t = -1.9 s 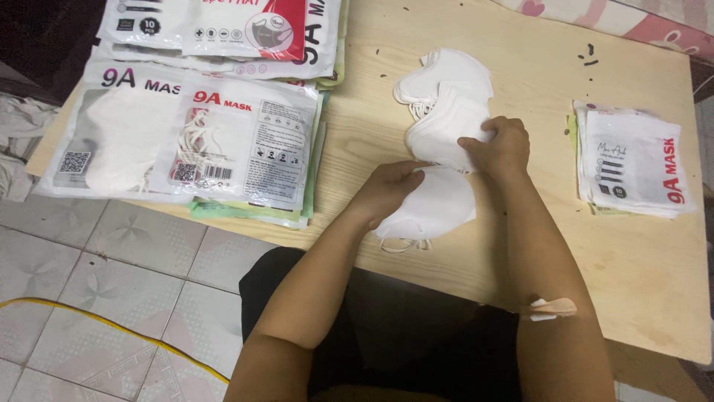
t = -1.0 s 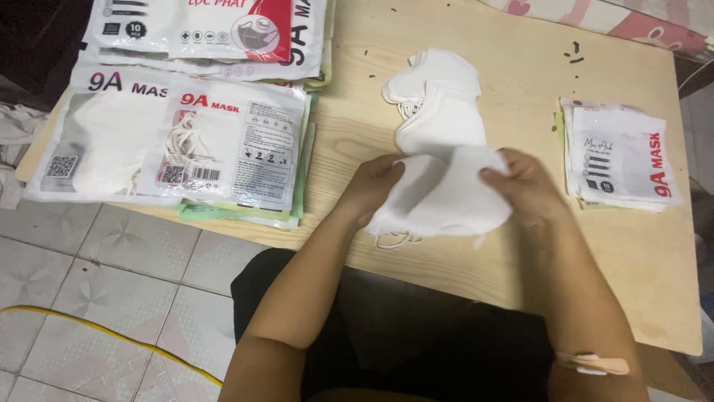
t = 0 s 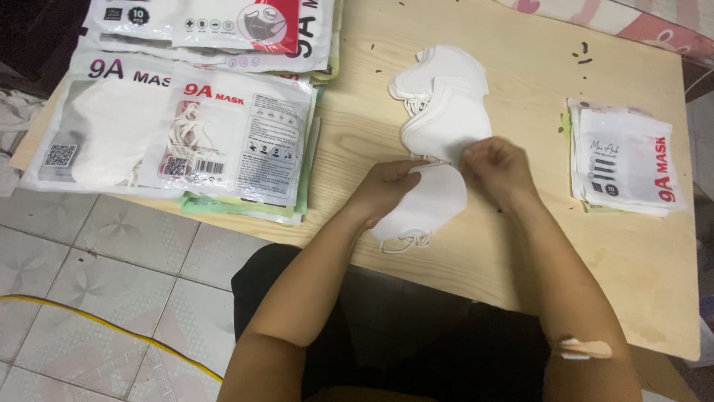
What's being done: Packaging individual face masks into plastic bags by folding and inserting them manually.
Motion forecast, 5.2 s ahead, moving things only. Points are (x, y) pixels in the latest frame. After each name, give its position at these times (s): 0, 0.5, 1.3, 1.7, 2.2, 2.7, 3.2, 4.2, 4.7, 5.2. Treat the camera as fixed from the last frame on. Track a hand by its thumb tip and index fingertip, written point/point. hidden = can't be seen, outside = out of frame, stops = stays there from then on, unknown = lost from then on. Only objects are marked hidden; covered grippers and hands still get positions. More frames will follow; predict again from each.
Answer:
white folded face mask: (448, 125) (445, 122) (465, 161) (468, 156) (484, 182) (440, 200) (427, 200) (423, 200) (419, 200) hidden
white folded face mask: hidden hidden hidden hidden hidden (461, 141) (462, 149) (474, 146) (507, 149) (434, 198)
right hand: (463, 149)/(464, 147) (455, 133)/(492, 108) (489, 160)/(502, 149) (506, 150)/(512, 147) (513, 153)/(519, 145) (460, 176)/(463, 170) (489, 155)/(497, 150) (517, 145)/(519, 128) (565, 134)/(570, 131) (462, 165)/(457, 162)

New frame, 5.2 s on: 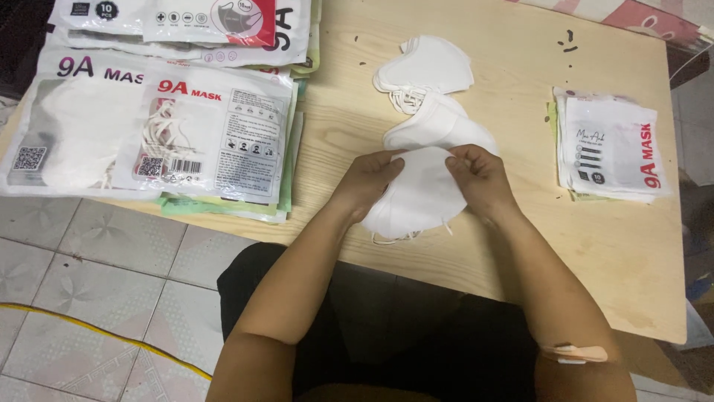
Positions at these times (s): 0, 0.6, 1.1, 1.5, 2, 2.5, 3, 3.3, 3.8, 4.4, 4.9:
white folded face mask: (452, 131) (456, 140) (510, 121) (436, 184) (418, 195) (412, 194) (409, 192) (401, 202) hidden hidden hidden
white folded face mask: hidden hidden (432, 125) (432, 125) (432, 125) (434, 126) (463, 118) (462, 148) (419, 188) (410, 192) (409, 191)
right hand: (449, 160)/(444, 156) (465, 158)/(501, 130) (546, 123)/(554, 125) (456, 167)/(458, 160) (427, 174)/(432, 171) (451, 157)/(482, 129) (511, 117)/(516, 114) (497, 133)/(502, 132) (442, 168)/(444, 164) (461, 151)/(475, 139) (462, 146)/(473, 140)

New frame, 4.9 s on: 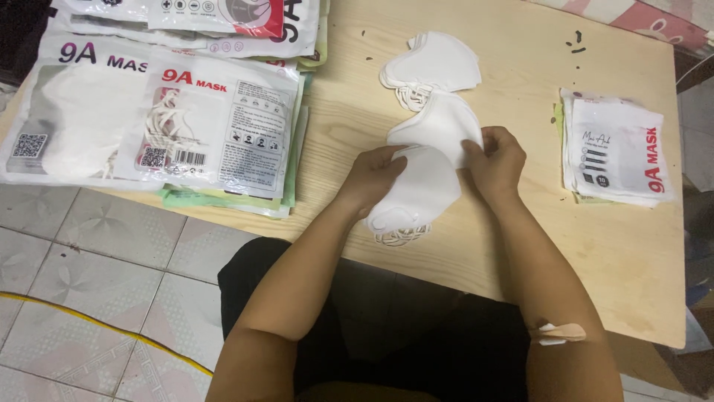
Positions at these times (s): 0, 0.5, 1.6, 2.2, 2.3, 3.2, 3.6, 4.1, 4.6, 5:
stack of white face masks: (415, 192) (415, 191) (413, 193) (414, 194) (415, 194) (409, 192) (426, 186) (424, 187) (427, 200) (423, 189)
white folded face mask: (442, 126) (455, 128) (424, 183) (430, 187) (427, 188) hidden hidden hidden hidden hidden
left hand: (409, 154)/(410, 148) (408, 154)/(410, 148) (395, 146)/(397, 147) (401, 154)/(403, 147) (405, 156)/(406, 149) (401, 161)/(387, 131) (393, 138)/(411, 154) (391, 142)/(402, 166) (419, 146)/(429, 158) (419, 178)/(421, 163)
right hand: (468, 144)/(479, 138) (499, 127)/(502, 123) (456, 163)/(456, 156) (457, 159)/(456, 155) (456, 163)/(454, 159) (424, 201)/(426, 169) (432, 205)/(439, 186) (430, 204)/(437, 182) (443, 202)/(453, 165) (477, 164)/(488, 134)

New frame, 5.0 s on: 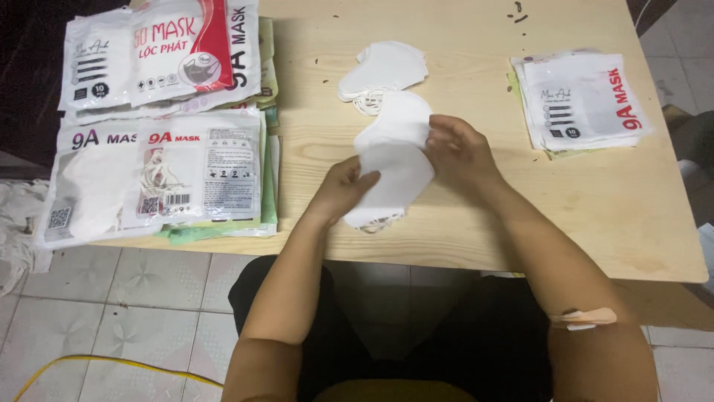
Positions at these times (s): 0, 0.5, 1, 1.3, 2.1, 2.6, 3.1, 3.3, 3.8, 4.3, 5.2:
stack of white face masks: (388, 183) (395, 145) (369, 187) (361, 191) (366, 190) stops
left hand: (380, 174)/(381, 161) (360, 143)/(341, 127) (339, 142)/(357, 147) (336, 139)/(368, 154) (342, 146)/(377, 154) (344, 144)/(378, 150) (344, 145)/(377, 151) (344, 142)/(377, 148) stops
right hand: (428, 148)/(430, 120) (414, 154)/(426, 139) (365, 213)/(369, 177) (384, 204)/(372, 182) (390, 187)/(381, 164) (382, 206)/(377, 186) (383, 193)/(373, 180) (376, 202)/(372, 180) (380, 196)/(365, 183) (383, 200)/(377, 175) (382, 200)/(375, 165)

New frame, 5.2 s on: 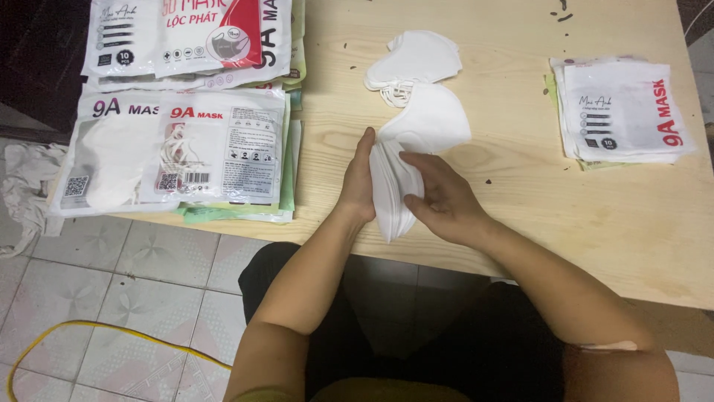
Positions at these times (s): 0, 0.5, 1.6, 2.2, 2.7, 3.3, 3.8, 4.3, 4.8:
stack of white face masks: (394, 186) (396, 187) (396, 187) (395, 186) (396, 186) (396, 186) (393, 181) (428, 133) (419, 136)
left hand: (373, 129)/(402, 144) (375, 129)/(400, 148) (373, 130)/(399, 148) (373, 130)/(397, 148) (372, 131)/(400, 145) (371, 132)/(398, 144) (367, 132)/(380, 144) (377, 123)/(405, 143) (410, 176)/(405, 155)
right hand: (407, 198)/(404, 161) (400, 201)/(398, 179) (404, 199)/(398, 177) (406, 196)/(395, 178) (404, 202)/(398, 176) (408, 191)/(402, 167) (406, 194)/(421, 144) (450, 156)/(460, 134) (443, 171)/(456, 142)

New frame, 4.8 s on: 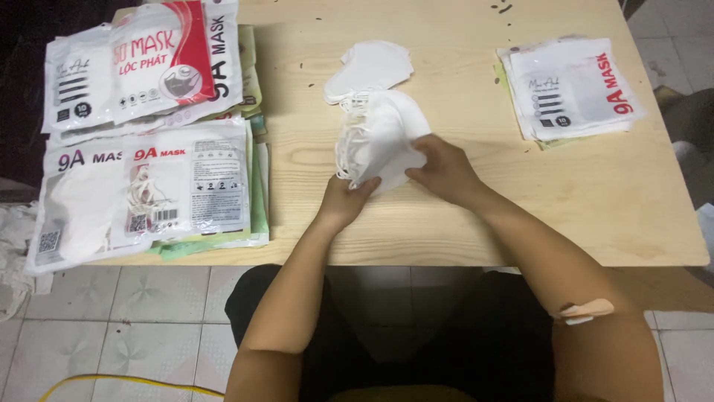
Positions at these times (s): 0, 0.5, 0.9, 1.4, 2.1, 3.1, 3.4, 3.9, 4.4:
stack of white face masks: (379, 143) (329, 130) (293, 122) (279, 123) (365, 137) (459, 146) (459, 147) (458, 147) (439, 216)
plastic mask bag with red 9A MASK lettering: (572, 86) (572, 86) (566, 88) (534, 124) (405, 203) (337, 169) (332, 170) (314, 178) (329, 179)
left hand: (377, 182)/(371, 163) (346, 154)/(339, 143) (319, 144)/(308, 130) (305, 143)/(293, 130) (373, 172)/(365, 157) (386, 180)/(379, 154) (414, 188)/(394, 171) (350, 188)/(343, 154) (363, 188)/(364, 177)
right hand: (407, 173)/(414, 144) (510, 134)/(515, 108) (545, 137)/(546, 136) (468, 127)/(479, 106) (399, 159)/(385, 153) (474, 154)/(480, 133) (473, 157)/(477, 133) (472, 156)/(475, 133) (455, 200)/(425, 189)

